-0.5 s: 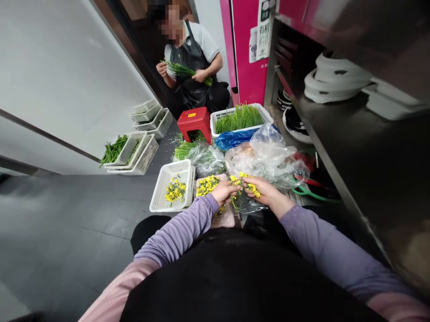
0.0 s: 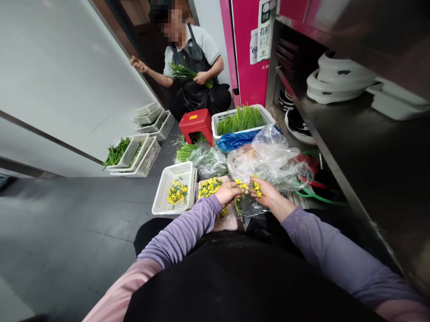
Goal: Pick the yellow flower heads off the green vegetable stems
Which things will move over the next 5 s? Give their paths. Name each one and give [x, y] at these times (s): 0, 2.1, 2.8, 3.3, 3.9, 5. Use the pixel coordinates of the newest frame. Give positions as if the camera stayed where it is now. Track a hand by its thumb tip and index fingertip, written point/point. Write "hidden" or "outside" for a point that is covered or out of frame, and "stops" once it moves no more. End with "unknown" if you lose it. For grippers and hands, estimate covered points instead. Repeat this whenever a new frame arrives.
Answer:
left hand: [247, 188]/[247, 192] [242, 196]/[242, 199] [243, 195]/[245, 200] [237, 173]/[237, 177] [237, 178]/[238, 179] [220, 210]/[219, 209]

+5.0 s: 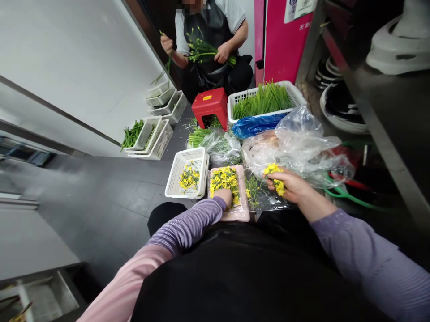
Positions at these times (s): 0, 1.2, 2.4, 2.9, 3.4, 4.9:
bunch of yellow flower sprigs: [275, 177] [275, 177] [254, 186] [266, 186] [302, 170] [282, 177]
left hand: [232, 199]/[231, 198] [267, 177]/[264, 183] [243, 184]/[242, 184] [269, 186]/[263, 189] [231, 184]/[233, 182] [234, 205]/[232, 201]
right hand: [268, 177]/[269, 172] [266, 171]/[268, 172] [250, 188]/[251, 183] [266, 190]/[263, 189] [292, 163]/[292, 160] [270, 173]/[273, 169]

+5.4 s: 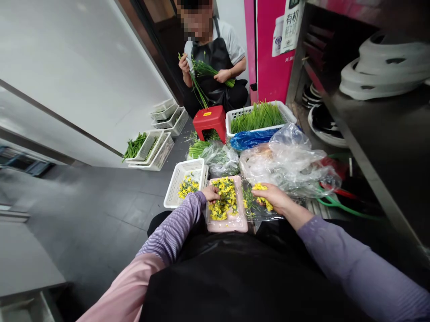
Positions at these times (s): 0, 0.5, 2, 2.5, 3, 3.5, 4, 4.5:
bunch of yellow flower sprigs: [262, 196] [246, 190] [257, 180] [260, 181] [264, 180] [265, 179] [265, 182] [264, 183]
left hand: [222, 199]/[221, 199] [231, 192]/[228, 190] [247, 173]/[246, 172] [255, 178]/[258, 179] unknown
right hand: [251, 192]/[253, 189] [242, 195]/[239, 188] [251, 180]/[253, 176] [253, 181]/[257, 178] [255, 179]/[258, 176] [260, 183]/[258, 178] [261, 187]/[259, 184] [262, 187]/[259, 183]

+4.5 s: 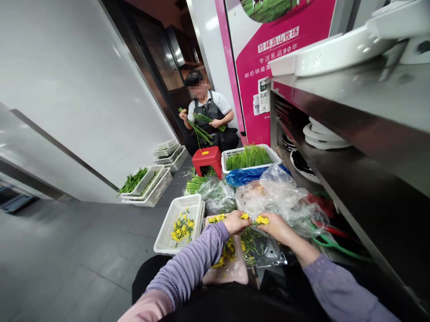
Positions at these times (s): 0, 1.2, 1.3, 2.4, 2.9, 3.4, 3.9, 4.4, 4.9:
bunch of yellow flower sprigs: [261, 221] [262, 228] [264, 225] [268, 221] [267, 224] [263, 233] [268, 221] stops
left hand: [256, 223]/[249, 223] [264, 238]/[261, 230] [262, 231]/[260, 227] [255, 219]/[256, 225] [260, 228]/[258, 234] [256, 234]/[255, 217] [257, 225]/[260, 221] [255, 219]/[258, 221] [256, 222]/[255, 222]
right hand: [259, 226]/[257, 222] [252, 225]/[254, 224] [254, 222]/[255, 219] [259, 214]/[262, 213] [259, 214]/[262, 213] [251, 227]/[252, 223] [257, 218]/[258, 215] [259, 218]/[257, 212] [260, 214]/[261, 210]

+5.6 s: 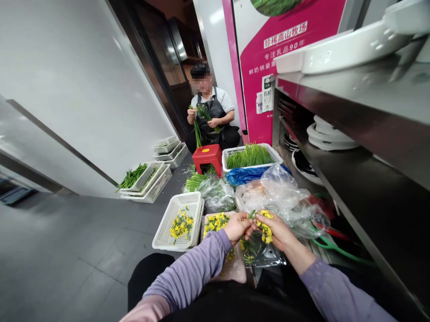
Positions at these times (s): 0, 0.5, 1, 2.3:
left hand: [257, 219]/[254, 225] [250, 230]/[250, 233] [252, 231]/[251, 233] [260, 229]/[257, 231]
right hand: [256, 216]/[256, 217] [259, 226]/[252, 222] [258, 232]/[254, 232] [261, 215]/[265, 216]

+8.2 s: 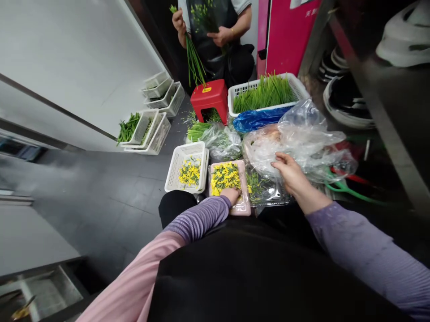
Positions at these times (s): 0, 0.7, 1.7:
left hand: [238, 196]/[240, 193] [237, 196]/[236, 195] [258, 174]/[257, 172]
right hand: [271, 163]/[274, 153] [268, 167]/[265, 163] [265, 168]/[262, 166]

